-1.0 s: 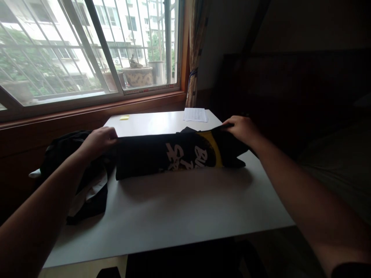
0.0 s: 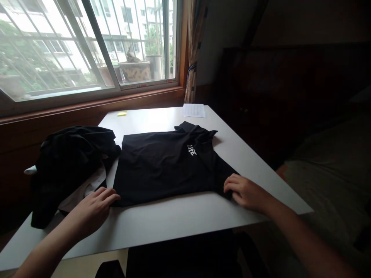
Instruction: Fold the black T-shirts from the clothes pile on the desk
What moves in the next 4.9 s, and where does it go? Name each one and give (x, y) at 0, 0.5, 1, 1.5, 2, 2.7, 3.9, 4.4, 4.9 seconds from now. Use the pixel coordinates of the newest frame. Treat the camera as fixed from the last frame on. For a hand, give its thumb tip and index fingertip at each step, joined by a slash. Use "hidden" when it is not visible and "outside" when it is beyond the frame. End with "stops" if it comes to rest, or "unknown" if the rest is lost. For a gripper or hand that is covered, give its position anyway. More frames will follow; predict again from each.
black T-shirt with white LIFE print: (170, 163) (169, 163) (169, 162) (169, 162) (169, 162) (169, 163) (180, 180) (178, 180) (168, 177)
left hand: (106, 204)/(120, 200) (119, 202)/(120, 207) (155, 201)/(162, 190) (177, 218)/(184, 194) (160, 224)/(165, 200) (134, 207)/(138, 207) (147, 148)/(145, 142) (130, 155)/(129, 156) unknown
right hand: (235, 190)/(226, 194) (204, 191)/(203, 194) (212, 201)/(201, 195) (215, 200)/(206, 196) (215, 183)/(209, 175) (241, 175)/(242, 175) (214, 183)/(215, 170) (218, 174)/(220, 162) (201, 156)/(201, 147)

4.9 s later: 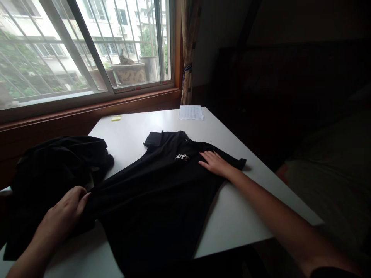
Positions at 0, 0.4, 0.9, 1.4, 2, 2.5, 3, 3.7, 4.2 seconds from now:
black T-shirt with white LIFE print: (165, 187) (165, 185) (167, 185) (167, 187) (171, 186) (174, 184) (175, 186) (180, 193) (182, 193)
right hand: (200, 163)/(199, 153) (182, 147)/(181, 141) (190, 153)/(188, 147) (206, 166)/(202, 158) (208, 155)/(203, 148) (208, 150)/(205, 140) (218, 187)/(216, 167) (240, 198)/(236, 183) (228, 178)/(224, 167)

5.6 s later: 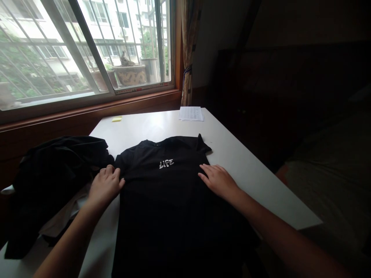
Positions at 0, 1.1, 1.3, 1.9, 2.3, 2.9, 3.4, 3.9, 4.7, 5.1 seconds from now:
black T-shirt with white LIFE print: (173, 207) (172, 193) (172, 191) (171, 187) (171, 184) (170, 183) (171, 183) stops
left hand: (123, 178)/(119, 175) (147, 152)/(142, 147) (147, 148)/(145, 142) (145, 143)/(142, 142) (144, 141)/(144, 140) stops
right hand: (200, 173)/(199, 165) (205, 144)/(204, 143) (193, 139)/(191, 138) (171, 138)/(174, 137) (175, 135)/(175, 133) (180, 131)/(182, 130) (164, 149)/(160, 143) (173, 145)/(171, 140) (205, 137)/(207, 138) (202, 135)/(202, 136)

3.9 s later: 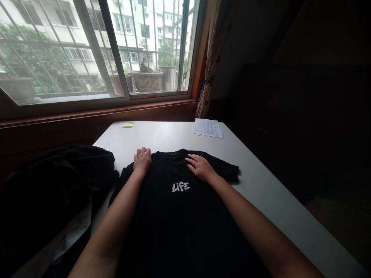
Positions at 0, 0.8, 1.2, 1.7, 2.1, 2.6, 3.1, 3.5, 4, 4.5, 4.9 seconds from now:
black T-shirt with white LIFE print: (182, 219) (182, 220) (182, 219) (181, 218) (181, 219) (182, 218) (182, 220) (186, 223) (188, 225) (189, 228) (194, 239)
left hand: (152, 154)/(150, 154) (153, 154)/(151, 155) (153, 155)/(151, 155) (153, 155)/(151, 155) (152, 155)/(151, 155) (152, 154)/(150, 154) (153, 153)/(153, 151) (213, 202)/(216, 189) outside/(259, 245) (173, 196)/(173, 181) (177, 221)/(179, 200)
right hand: (189, 166)/(186, 159) (226, 161)/(229, 162) (224, 158)/(223, 159) (189, 160)/(184, 155) (189, 163)/(182, 159) (194, 161)/(193, 154) (229, 167)/(234, 167) (230, 158)/(231, 157) (234, 158)/(229, 156) (203, 176)/(201, 167) (210, 186)/(207, 175)

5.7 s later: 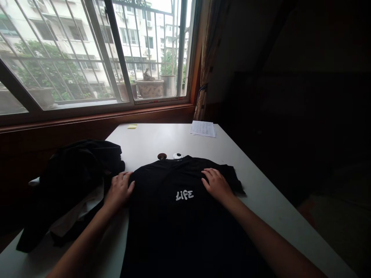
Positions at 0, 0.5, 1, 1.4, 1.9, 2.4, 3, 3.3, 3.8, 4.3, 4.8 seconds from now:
black T-shirt with white LIFE print: (187, 224) (185, 220) (184, 218) (183, 218) (185, 222) (185, 220) (184, 216) stops
left hand: (133, 181)/(134, 173) (124, 176)/(122, 167) (112, 187)/(118, 180) (140, 185)/(144, 176) (148, 175)/(149, 173) (160, 162)/(158, 161) (158, 156)/(159, 157) (158, 155)/(158, 155) (157, 158)/(158, 158) (177, 173)/(177, 163) (174, 170)/(173, 158)
right hand: (203, 179)/(200, 172) (154, 177)/(151, 169) (148, 182)/(148, 172) (155, 177)/(153, 170) (189, 159)/(189, 153) (190, 156)/(188, 155) (184, 159)/(183, 157) (179, 165)/(180, 166) (184, 165)/(183, 163) (185, 166)/(180, 161) (194, 163)/(189, 158)

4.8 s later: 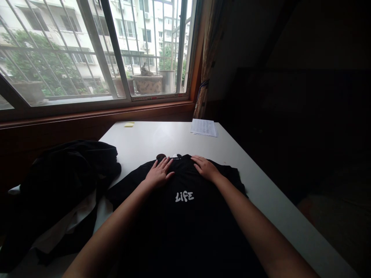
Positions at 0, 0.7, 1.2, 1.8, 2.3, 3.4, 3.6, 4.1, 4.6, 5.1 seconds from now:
left hand: (175, 173)/(173, 160) (164, 169)/(161, 159) unknown
right hand: (195, 164)/(190, 159) (194, 166)/(192, 158) (203, 165)/(201, 158) (229, 164)/(225, 160) (239, 177)/(238, 174) (248, 187)/(250, 185) (247, 190)/(250, 189) (247, 189)/(241, 185) (235, 189)/(231, 178) (236, 184)/(237, 179)

